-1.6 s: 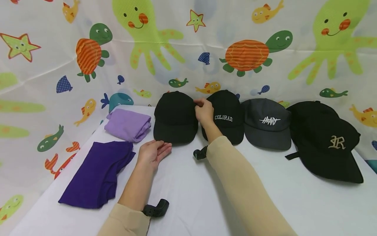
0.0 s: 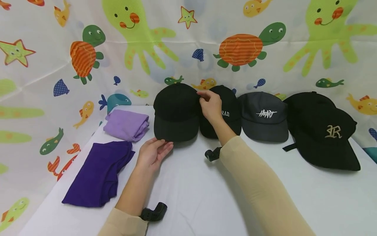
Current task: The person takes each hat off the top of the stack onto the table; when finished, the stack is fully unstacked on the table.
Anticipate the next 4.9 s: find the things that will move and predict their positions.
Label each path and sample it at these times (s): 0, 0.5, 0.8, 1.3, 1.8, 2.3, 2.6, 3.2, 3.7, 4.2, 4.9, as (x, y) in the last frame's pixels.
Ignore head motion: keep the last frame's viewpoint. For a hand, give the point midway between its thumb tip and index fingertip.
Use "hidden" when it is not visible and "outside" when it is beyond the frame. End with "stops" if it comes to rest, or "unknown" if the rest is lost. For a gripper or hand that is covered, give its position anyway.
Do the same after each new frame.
plain black cap: (177, 113) (181, 112) (183, 113) (189, 114) (200, 115) (211, 116) (218, 117) (232, 122) (247, 126) (263, 133) (271, 142)
left hand: (156, 139) (162, 139) (163, 141) (169, 142) (175, 143) (185, 144) (193, 144) (207, 148) (221, 152) (238, 160) (250, 173)
right hand: (195, 95) (201, 93) (203, 94) (213, 94) (225, 96) (239, 99) (248, 100) (265, 104) (280, 110) (295, 114) (306, 121)

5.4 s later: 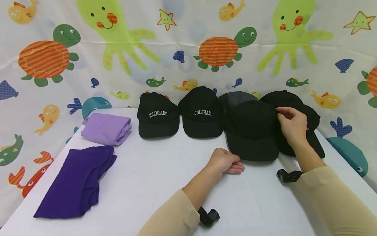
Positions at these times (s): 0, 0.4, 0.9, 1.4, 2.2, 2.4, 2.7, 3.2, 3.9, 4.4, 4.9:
left hand: (236, 160) (227, 157) (231, 156) (234, 157) (223, 153) (217, 152) (210, 149) (194, 145) (173, 142) (160, 141) (150, 141)
right hand: (277, 110) (275, 109) (265, 108) (256, 108) (260, 104) (257, 104) (252, 102) (243, 102) (219, 104) (208, 104) (198, 105)

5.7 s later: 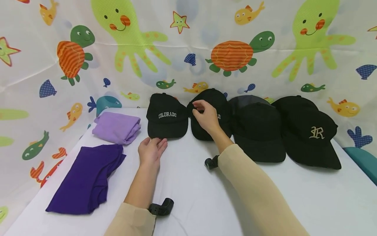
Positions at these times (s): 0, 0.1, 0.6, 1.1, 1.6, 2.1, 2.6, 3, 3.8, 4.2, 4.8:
black COLORADO cap: (167, 116) (167, 116) (167, 116) (167, 116) (166, 117) (165, 116) (164, 113) (164, 112) (176, 115) (183, 118) (190, 120)
left hand: (148, 139) (148, 139) (149, 136) (148, 137) (148, 139) (148, 138) (148, 137) (148, 137) (157, 142) (163, 145) (171, 150)
right hand: (190, 107) (189, 106) (182, 106) (178, 104) (179, 105) (178, 104) (178, 99) (179, 94) (196, 97) (203, 99) (212, 102)

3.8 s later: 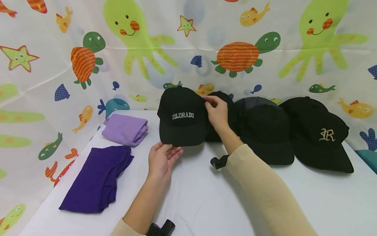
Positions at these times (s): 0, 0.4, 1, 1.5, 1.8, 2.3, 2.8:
black COLORADO cap: (183, 117) (189, 119) (196, 121) (205, 125) (212, 128) (219, 132) (220, 136)
left hand: (164, 143) (170, 146) (177, 150) (186, 153) (191, 156) (200, 160) (204, 164)
right hand: (201, 99) (209, 101) (218, 103) (228, 107) (235, 110) (241, 115) (241, 121)

